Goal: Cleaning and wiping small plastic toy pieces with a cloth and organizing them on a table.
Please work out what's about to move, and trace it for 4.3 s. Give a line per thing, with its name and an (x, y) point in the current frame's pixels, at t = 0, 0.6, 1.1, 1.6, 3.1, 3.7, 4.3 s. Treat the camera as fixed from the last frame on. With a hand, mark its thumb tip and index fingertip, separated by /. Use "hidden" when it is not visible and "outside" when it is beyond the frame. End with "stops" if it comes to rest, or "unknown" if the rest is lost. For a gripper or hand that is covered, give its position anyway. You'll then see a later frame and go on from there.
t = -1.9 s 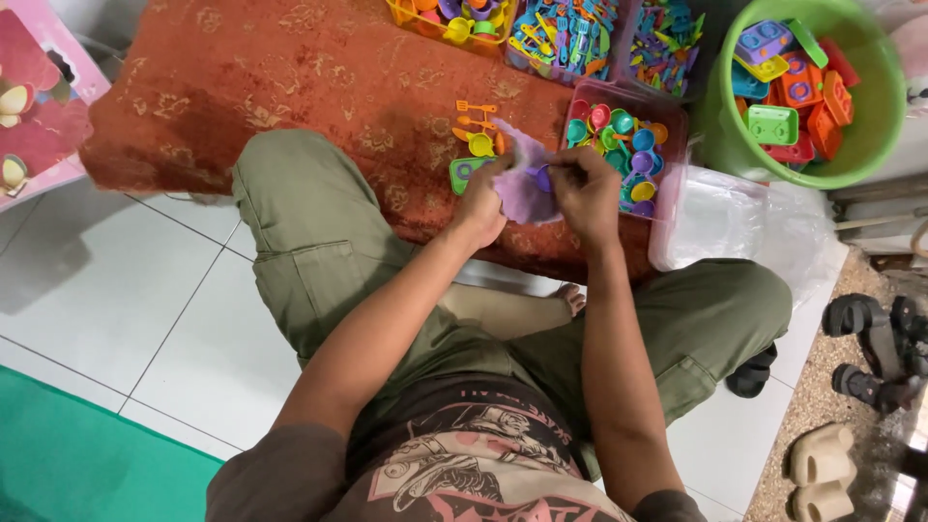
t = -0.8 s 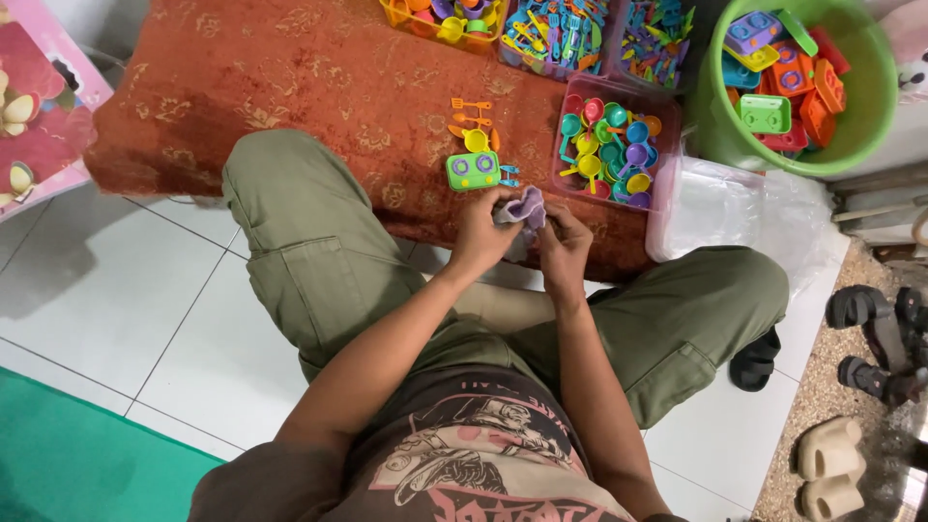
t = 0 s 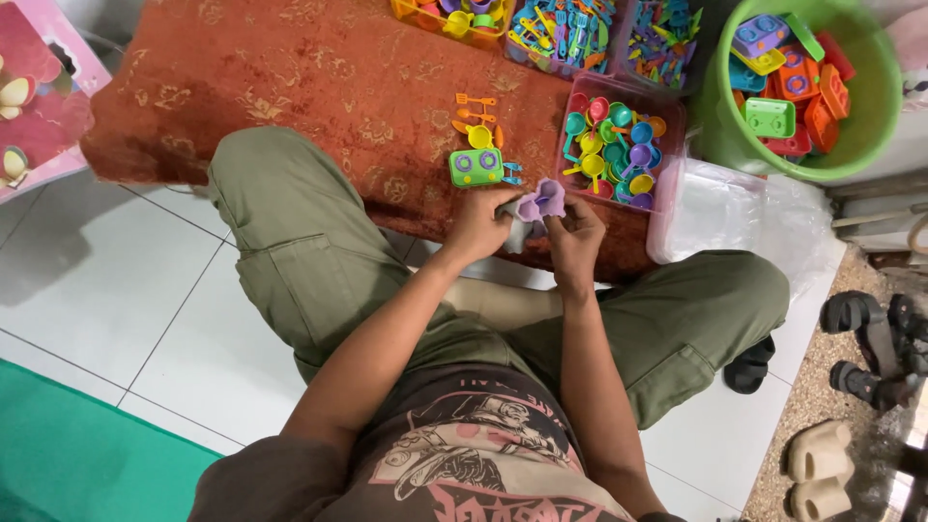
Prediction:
left hand: (514, 216)/(529, 195) (525, 208)/(519, 208) (523, 198)/(516, 203) (520, 188)/(512, 178) (526, 208)/(524, 194) (531, 208)/(526, 196) (532, 213)/(526, 201)
right hand: (546, 214)/(550, 197) (546, 213)/(541, 206) (535, 209)/(541, 197) (567, 214)/(545, 194) (535, 219)/(538, 201) (546, 212)/(543, 194) (553, 207)/(546, 195)

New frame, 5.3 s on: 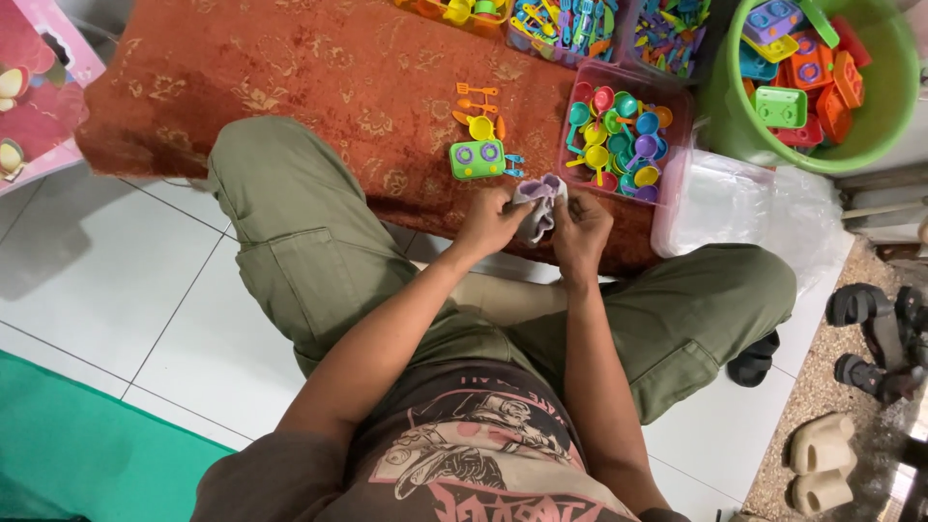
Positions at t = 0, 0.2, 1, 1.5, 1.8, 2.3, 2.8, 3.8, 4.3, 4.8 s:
left hand: (532, 207)/(523, 212) (534, 206)/(524, 206) (537, 192)/(521, 208) (534, 198)/(514, 216) (531, 187)/(507, 210) (531, 203)/(526, 193) stops
right hand: (562, 202)/(557, 191) (550, 201)/(545, 185) (552, 203)/(548, 186) (556, 204)/(543, 191) (541, 206)/(540, 192) (541, 210)/(539, 192) (537, 209)/(538, 191) (552, 208)/(541, 196) (550, 206)/(541, 189) (543, 207)/(542, 189)

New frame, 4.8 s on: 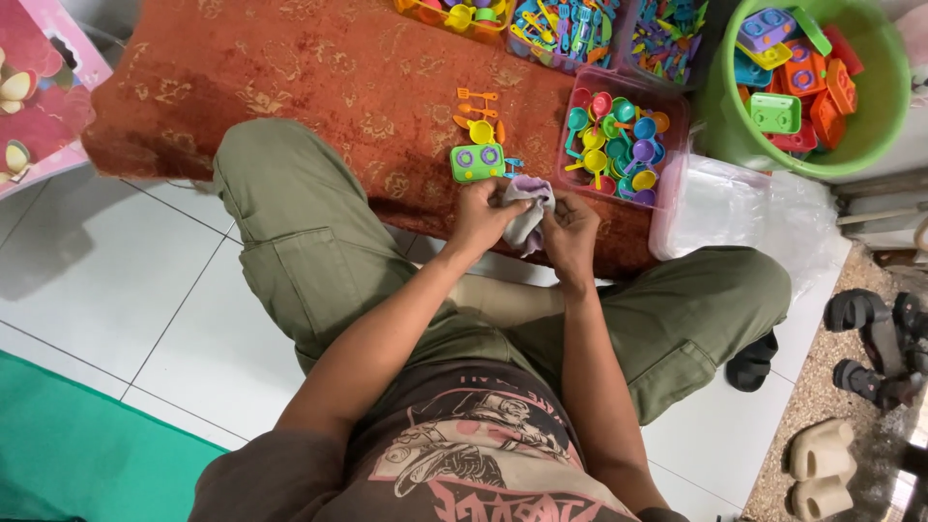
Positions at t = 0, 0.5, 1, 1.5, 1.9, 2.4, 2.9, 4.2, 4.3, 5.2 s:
left hand: (528, 205)/(523, 193) (522, 198)/(521, 190) (524, 193)/(518, 183) (526, 185)/(520, 174) (529, 184)/(521, 175) (526, 181)/(519, 172) (530, 191)/(519, 174) (538, 212)/(531, 197) (538, 214)/(526, 199) (536, 207)/(531, 195)
right hand: (542, 208)/(540, 190) (540, 208)/(537, 192) (542, 210)/(536, 193) (612, 361)/(616, 331) (614, 382)/(624, 355) (605, 396)/(627, 381) (594, 212)/(606, 204) (560, 209)/(559, 197) (551, 210)/(549, 198) (559, 207)/(553, 199)

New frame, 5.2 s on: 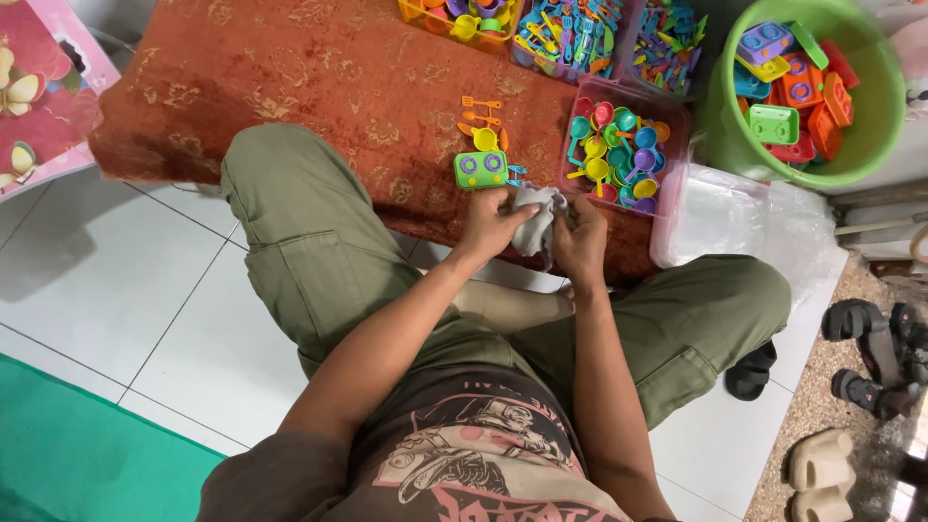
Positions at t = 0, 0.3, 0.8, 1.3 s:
right hand: (561, 211)/(555, 202) (549, 216)/(546, 197) (561, 201)/(554, 195) (601, 193)/(596, 187)

